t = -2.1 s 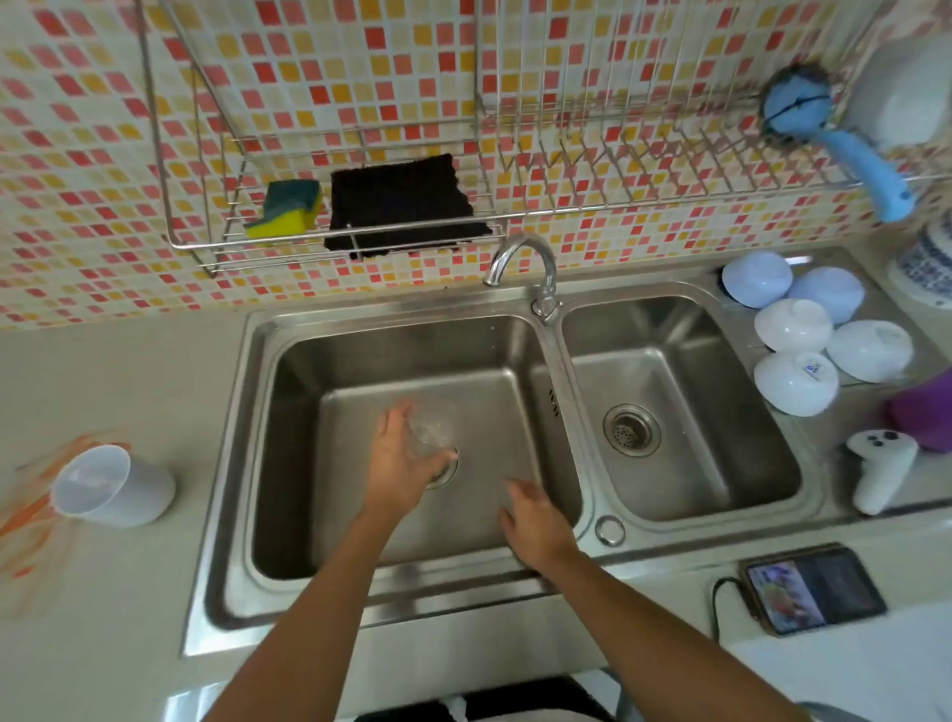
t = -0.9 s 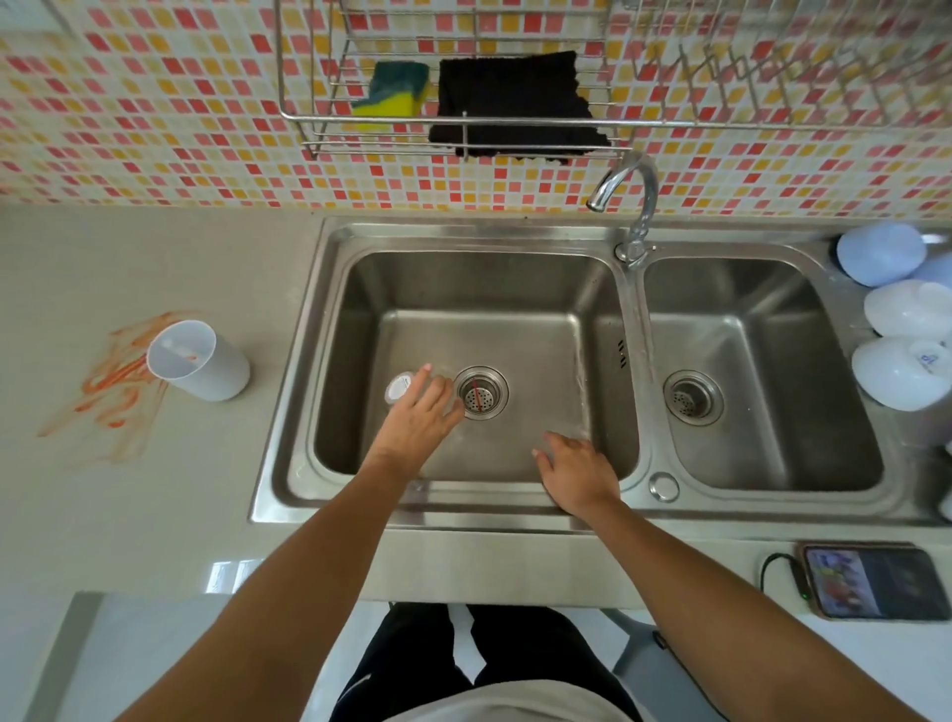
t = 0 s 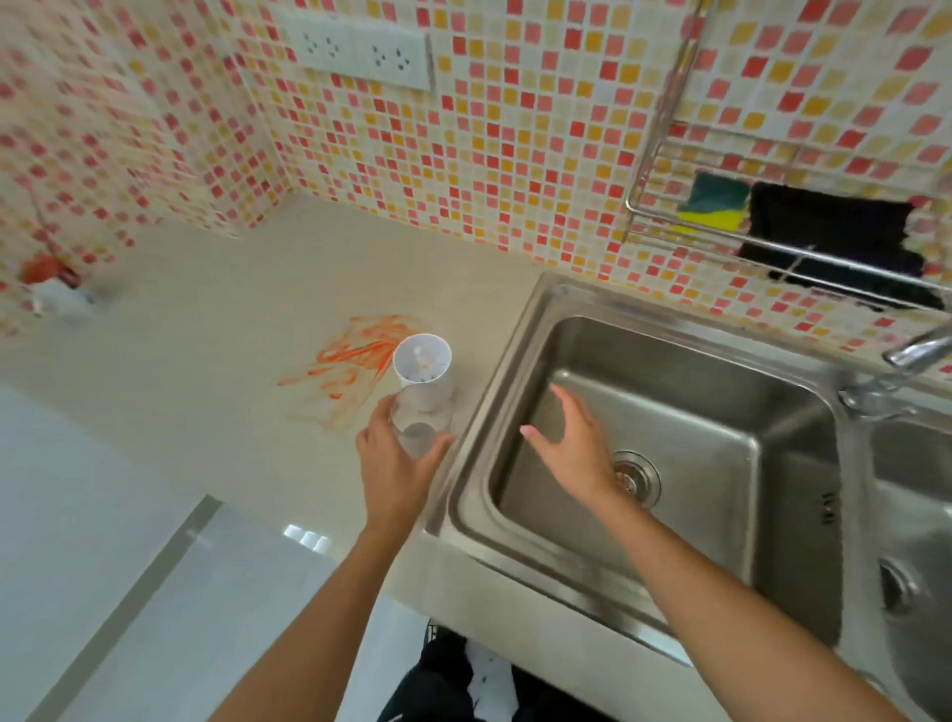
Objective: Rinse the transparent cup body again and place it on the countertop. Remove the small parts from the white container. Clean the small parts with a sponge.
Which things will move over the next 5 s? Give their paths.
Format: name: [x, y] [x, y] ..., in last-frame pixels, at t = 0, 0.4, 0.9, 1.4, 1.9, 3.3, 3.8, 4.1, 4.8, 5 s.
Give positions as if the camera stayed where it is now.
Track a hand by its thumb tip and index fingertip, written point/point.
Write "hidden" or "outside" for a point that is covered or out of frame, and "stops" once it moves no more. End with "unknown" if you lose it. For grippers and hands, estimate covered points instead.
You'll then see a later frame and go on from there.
transparent plastic cup: [421, 424] [395, 425] stops
small white stick: [422, 360] [418, 360] [413, 360] [412, 357] [411, 342] [659, 330] [691, 347] [683, 347] [691, 353] [699, 359]
yellow and green sponge: [712, 204] [712, 204] [712, 204] [712, 204] [712, 204] [774, 141] [730, 330] [717, 349] [720, 358] [720, 357]
left hand: [453, 431]/[397, 397] [423, 447]/[374, 401] [406, 345]/[417, 335] [406, 348]/[416, 349] [410, 319]/[416, 320] [629, 325]/[630, 322] [669, 344]/[666, 342] [673, 346]/[672, 342] [677, 343]/[675, 354] [686, 346]/[680, 360]
right hand: [524, 427]/[553, 386] [416, 392]/[445, 337] [395, 384]/[429, 336] [393, 381]/[422, 331] [400, 382]/[437, 323] [775, 139]/[781, 115] [727, 352]/[732, 323] [700, 377]/[708, 339] [695, 379]/[713, 341] [711, 373]/[716, 346]

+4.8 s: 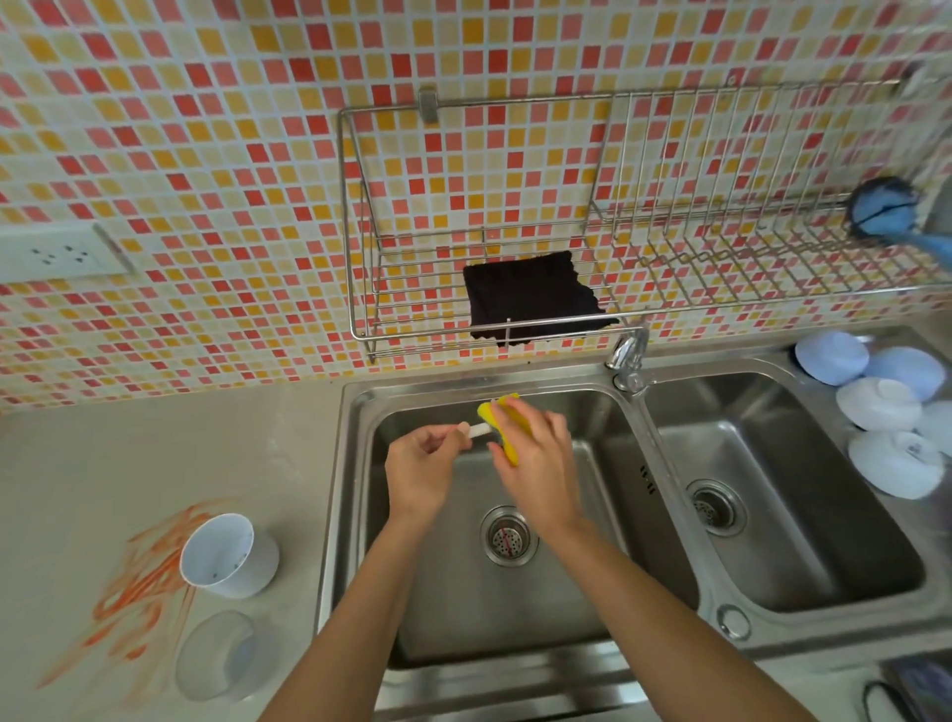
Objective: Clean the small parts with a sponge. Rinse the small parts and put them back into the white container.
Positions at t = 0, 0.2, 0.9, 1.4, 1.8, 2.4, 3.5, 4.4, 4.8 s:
small white stick: [478, 430] [486, 432] [476, 427] [466, 411] [477, 413] [487, 416] [481, 460] [560, 446] [593, 410]
yellow and green sponge: [503, 421] [502, 420] [503, 416] [492, 404] [505, 397] [499, 397] [504, 457] [627, 423] [635, 387]
left hand: [464, 425]/[467, 434] [472, 425]/[474, 437] [475, 430]/[475, 423] [463, 415]/[467, 411] [457, 408]/[471, 424] [472, 416]/[468, 412] [474, 449]/[477, 484] [537, 436]/[542, 462] [579, 408]/[573, 406]
right hand: [496, 445]/[492, 408] [505, 433]/[497, 411] [506, 443]/[501, 409] [491, 435]/[491, 396] [507, 429]/[504, 390] [510, 421]/[499, 398] [511, 482]/[501, 456] [629, 438]/[632, 410] [638, 393]/[636, 369]

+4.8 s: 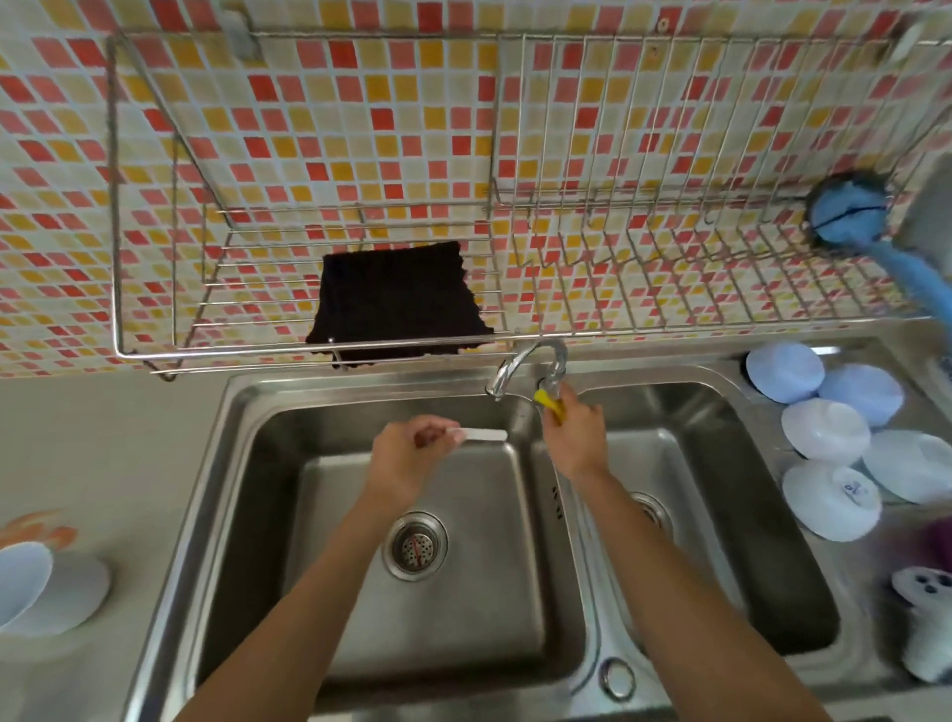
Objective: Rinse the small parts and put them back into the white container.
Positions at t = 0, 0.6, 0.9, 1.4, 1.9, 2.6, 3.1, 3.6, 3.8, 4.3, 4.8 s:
small white stick: [480, 435] [510, 419] [481, 425] [411, 449] [420, 458] [437, 456] [422, 491] [379, 537] [342, 562] [224, 554] [86, 556]
yellow and green sponge: [549, 400] [556, 418] [519, 456] [493, 448] [508, 423] [546, 404] [505, 461] [455, 499] [448, 530] [234, 299] [240, 296]
left hand: [463, 433]/[459, 428] [492, 417]/[491, 407] [459, 423]/[460, 412] [387, 446]/[386, 438] [396, 453]/[393, 445] [419, 456]/[420, 441] [407, 483]/[404, 471] [380, 547]/[373, 538] [351, 563]/[340, 568] [204, 546]/[207, 545] [55, 549]/[58, 544]
right hand: [549, 409]/[552, 380] [555, 425]/[561, 388] [530, 448]/[524, 428] [483, 437]/[477, 426] [509, 417]/[499, 420] [547, 408]/[544, 403] [504, 457]/[505, 448] [464, 510]/[460, 499] [450, 534]/[449, 523] [229, 264]/[246, 252] [242, 256]/[267, 259]

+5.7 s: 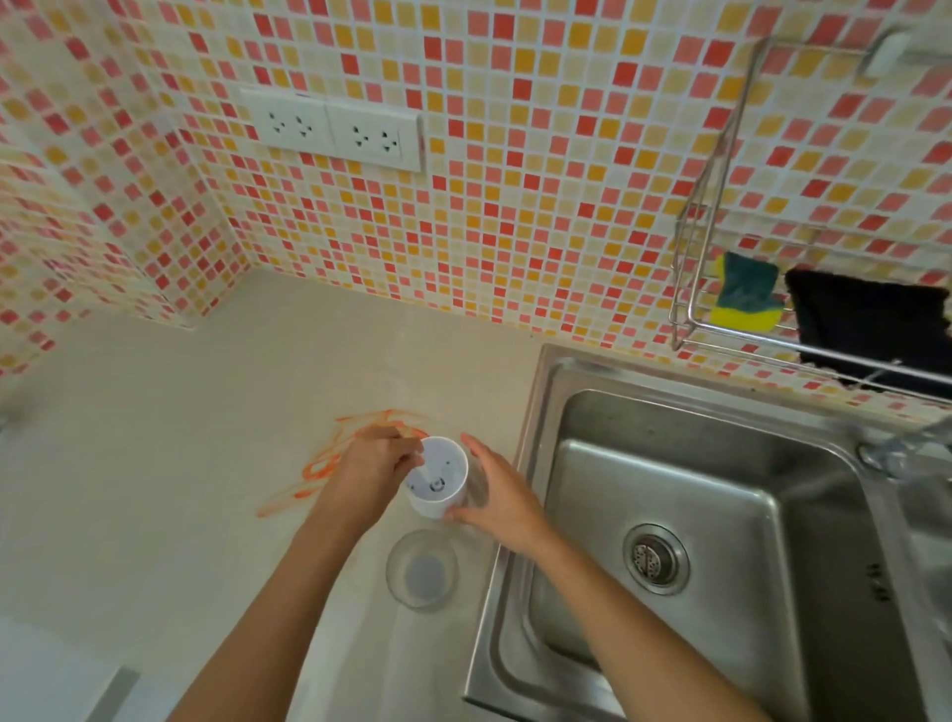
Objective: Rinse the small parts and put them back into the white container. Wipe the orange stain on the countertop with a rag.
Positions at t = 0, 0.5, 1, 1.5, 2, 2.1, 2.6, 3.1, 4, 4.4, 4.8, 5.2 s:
transparent plastic cup: [422, 570] [422, 570] [422, 570] [422, 570] [415, 579] [412, 573] [403, 573] [411, 593] hidden hidden hidden [506, 642]
white cylindrical container: [439, 476] [437, 474] [437, 472] [451, 454] [483, 535] [469, 541] [437, 531] [447, 533] [422, 522] stops
black rag: [873, 330] [873, 330] [873, 330] [873, 330] [873, 330] [873, 330] [873, 330] [873, 330] [873, 330] [893, 332] [810, 293] [895, 276]
left hand: [411, 461]/[415, 458] [416, 467]/[423, 461] [413, 459]/[420, 455] [396, 465]/[401, 420] [426, 618]/[407, 544] [433, 610]/[411, 541] [448, 590]/[410, 515] [458, 591]/[431, 514] [649, 393]/[616, 310] [828, 341]/[778, 263] [820, 338]/[768, 263] [748, 399]/[684, 319]
right hand: [439, 517]/[465, 436] [430, 515]/[439, 444] [428, 514]/[438, 446] [435, 495]/[463, 429] [477, 566]/[482, 498] [462, 575]/[462, 487] [426, 587]/[399, 494] [420, 580]/[438, 504] [842, 338]/[874, 288] [789, 317]/[869, 281] [872, 301]/[865, 293] outside/[928, 244]

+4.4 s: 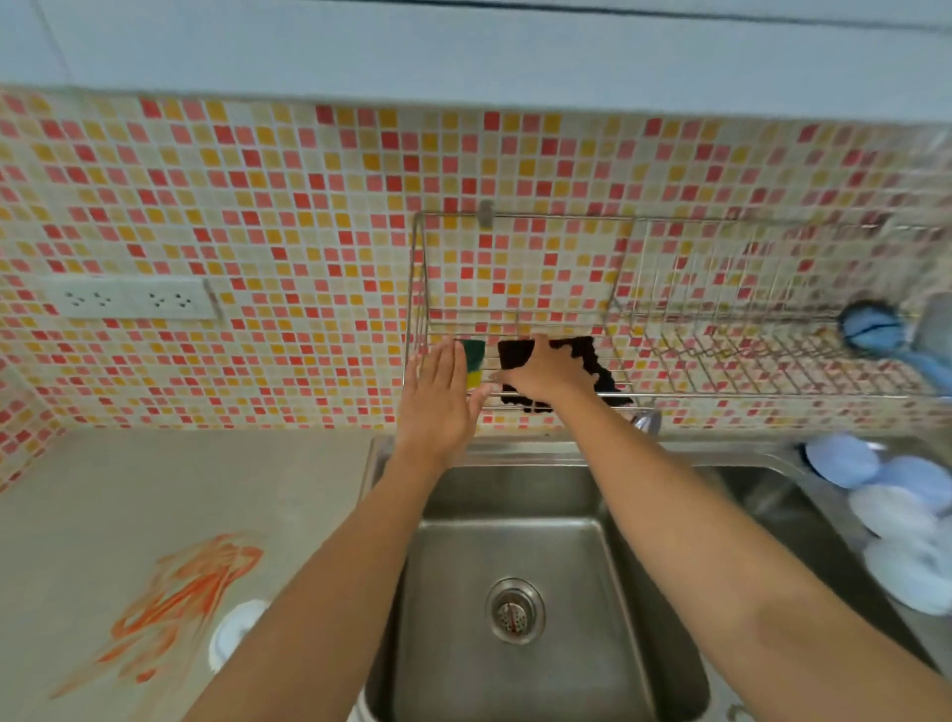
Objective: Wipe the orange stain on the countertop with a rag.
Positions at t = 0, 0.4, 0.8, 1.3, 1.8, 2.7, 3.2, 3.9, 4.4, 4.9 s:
transparent plastic cup: hidden hidden [261, 690] hidden hidden outside outside outside outside [45, 550]
white cylindrical container: [238, 636] [238, 636] [238, 636] [266, 628] [292, 626] outside outside [14, 555] [22, 548] [75, 533]
black rag: [565, 369] [508, 354] [511, 333] [392, 519] [387, 586] [295, 641] [284, 611] [129, 679] [175, 638] [218, 695]
left hand: [486, 384]/[456, 340] [487, 383]/[452, 341] [431, 434]/[384, 389] [294, 637]/[213, 607] [293, 656]/[242, 607] [33, 663]/outside [16, 606]/outside [19, 570]/outside [32, 565]/outside [86, 554]/[37, 518]
right hand: [487, 373]/[540, 340] [533, 353]/[535, 348] [520, 317]/[512, 316] [381, 489]/[361, 504] [361, 552]/[340, 575] [230, 665]/[246, 617] [212, 624]/[231, 586] [34, 711]/[63, 656] [96, 654]/[119, 610] [127, 707]/[164, 652]

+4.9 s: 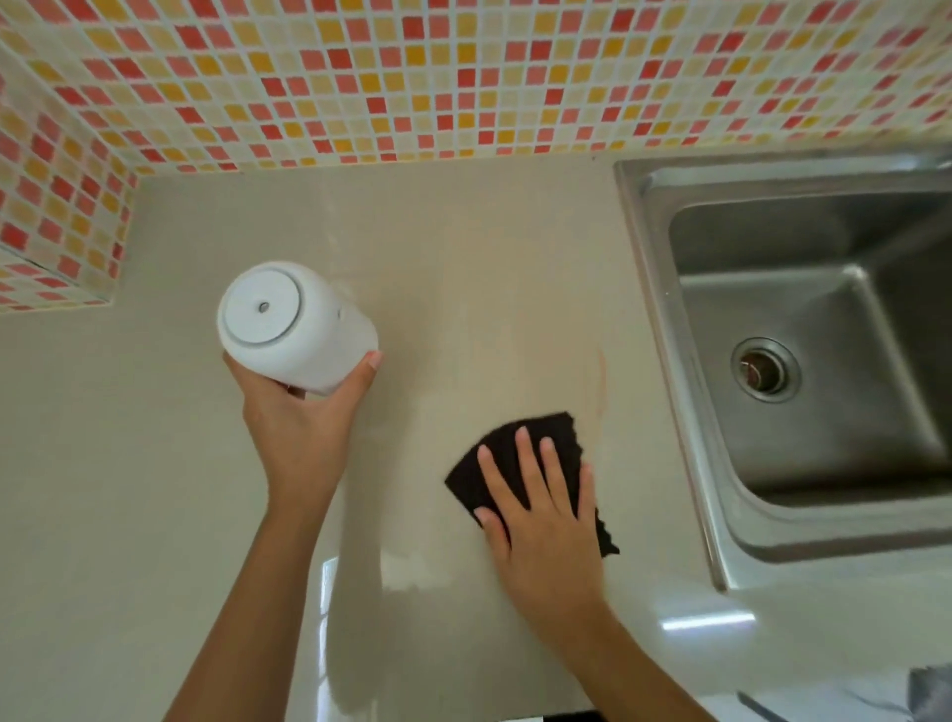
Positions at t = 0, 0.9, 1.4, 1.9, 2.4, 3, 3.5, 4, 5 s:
transparent plastic cup: [339, 357] [308, 365] [289, 380] [305, 389] [291, 376] [278, 384] [267, 361] [222, 334] [351, 305]
white cylindrical container: [287, 325] [246, 338] [228, 350] [246, 365] [227, 346] [209, 356] [195, 335] [152, 295] [301, 264]
black rag: [530, 479] [453, 491] [404, 518] [566, 492] [510, 539] [480, 329] [559, 274] [427, 244] [616, 430]
left hand: [372, 355]/[260, 308] [338, 360]/[236, 329] [321, 375]/[207, 343] [337, 391]/[227, 357] [323, 371]/[204, 340] [308, 383]/[188, 348] [300, 356]/[178, 319] [252, 334]/[126, 287] [384, 303]/[286, 268]
right hand: [484, 512]/[490, 454] [417, 526]/[414, 469] [366, 561]/[365, 498] [529, 518]/[530, 461] [482, 588]/[484, 522] [444, 345]/[458, 303] [530, 273]/[543, 238] [394, 248]/[402, 213] [577, 454]/[577, 404]

